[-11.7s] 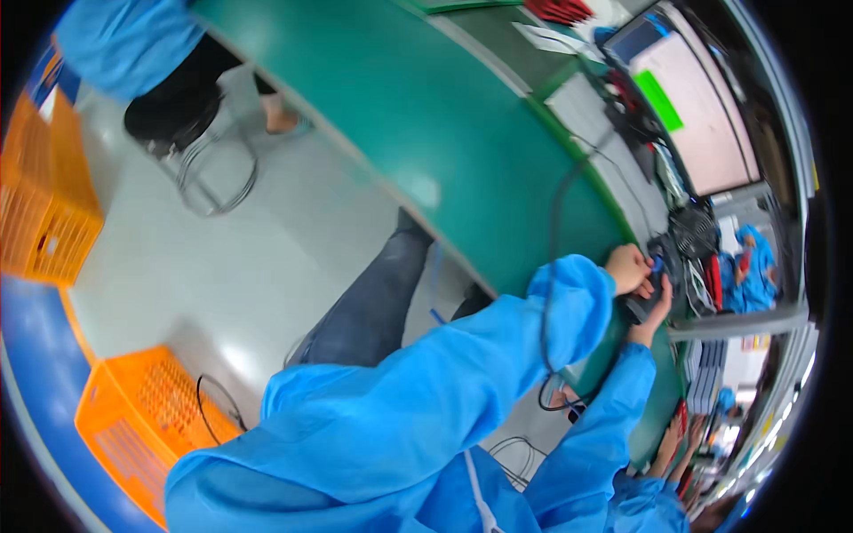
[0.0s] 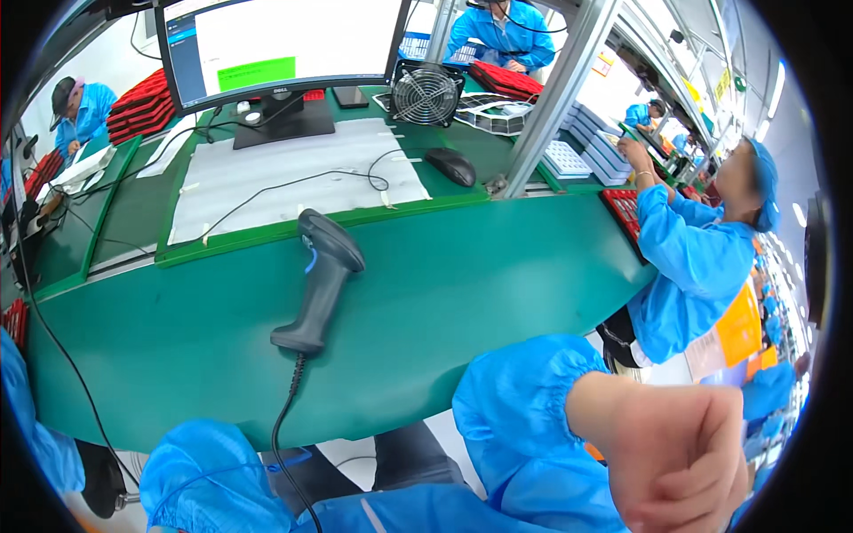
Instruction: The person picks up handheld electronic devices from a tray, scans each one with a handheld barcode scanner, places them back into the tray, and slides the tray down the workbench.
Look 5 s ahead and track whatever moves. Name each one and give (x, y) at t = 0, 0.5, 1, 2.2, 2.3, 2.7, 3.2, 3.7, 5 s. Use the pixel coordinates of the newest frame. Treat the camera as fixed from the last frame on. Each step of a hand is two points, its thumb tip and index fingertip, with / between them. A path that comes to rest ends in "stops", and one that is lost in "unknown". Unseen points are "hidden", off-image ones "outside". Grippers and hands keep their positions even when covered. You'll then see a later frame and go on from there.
dark gray corded barcode scanner: (324, 280) (324, 280) (324, 280) (324, 280) (324, 280) (324, 280) (324, 280) (324, 280) (348, 278)

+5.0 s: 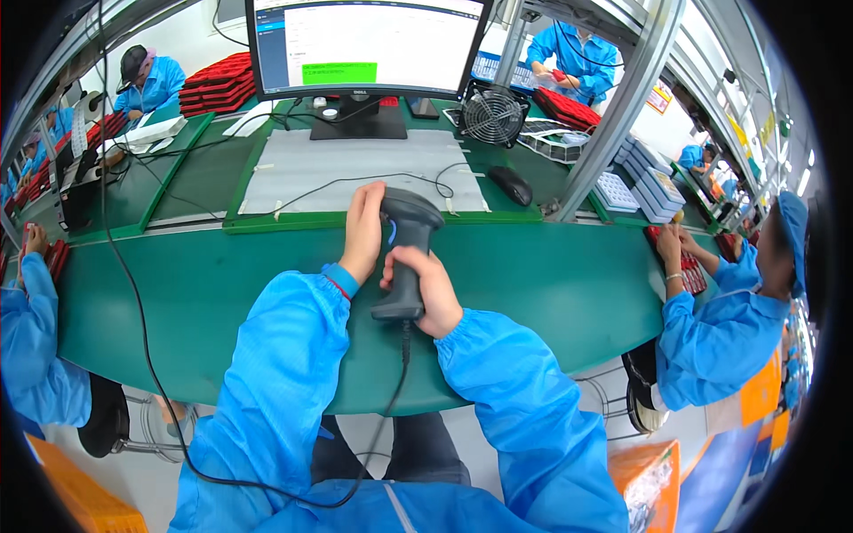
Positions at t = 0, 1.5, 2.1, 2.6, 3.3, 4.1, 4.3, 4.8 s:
dark gray corded barcode scanner: (408, 252) (395, 208) (395, 206) (410, 194) (410, 201) (421, 207) (423, 209) (415, 213)
left hand: (374, 185)/(386, 188) (379, 195)/(377, 215) (381, 196)/(376, 215) (373, 173)/(375, 174) (420, 466)/(421, 435) (543, 377)/(543, 389) (522, 350)/(528, 367) (513, 343)/(521, 361)
right hand: (399, 247)/(390, 252) (391, 190)/(372, 197) (393, 190)/(374, 196) (416, 182)/(391, 183) (418, 187)/(396, 191) (424, 192)/(403, 198) (425, 191)/(407, 200) (415, 194)/(400, 203)

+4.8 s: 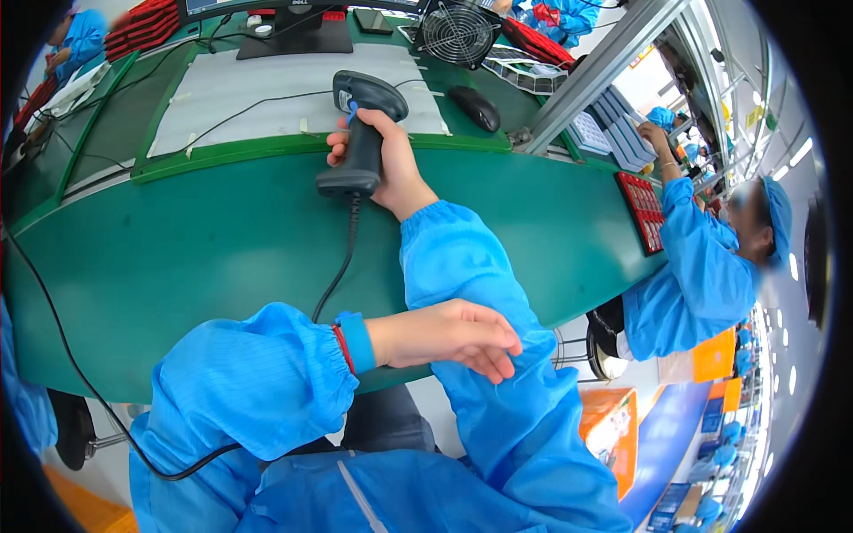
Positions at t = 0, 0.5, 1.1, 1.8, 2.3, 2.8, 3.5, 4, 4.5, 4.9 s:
left hand: (512, 333)/(519, 354) (511, 333)/(513, 349) (510, 340)/(510, 353) (483, 270)/(457, 298) (481, 271)/(456, 303) (503, 360)/(509, 352) (494, 379)/(523, 374) (502, 324)/(486, 324) (127, 460)/(195, 489) (167, 452)/(212, 491)

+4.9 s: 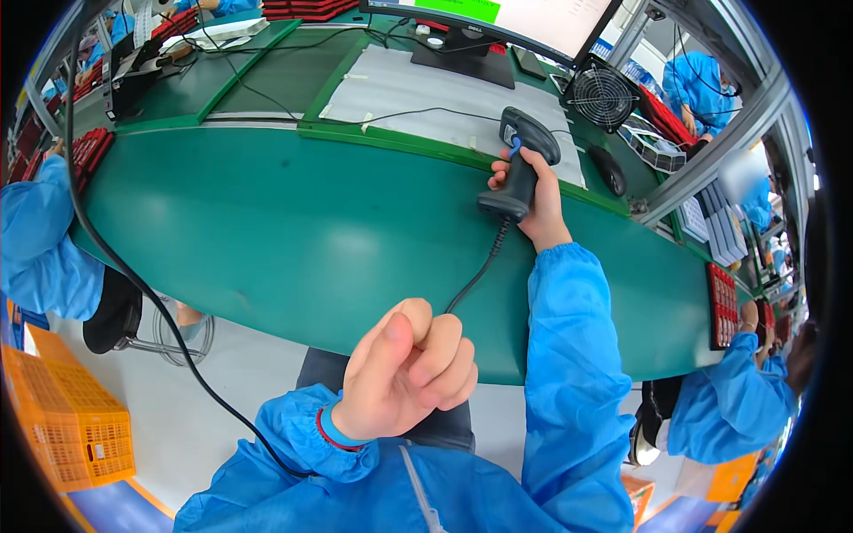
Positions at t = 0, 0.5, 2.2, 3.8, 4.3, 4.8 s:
left hand: (396, 311)/(401, 360) (375, 315)/(406, 370) (438, 353)/(438, 396) (426, 352)/(440, 398) (469, 398)/(448, 399) (427, 385)/(439, 418)

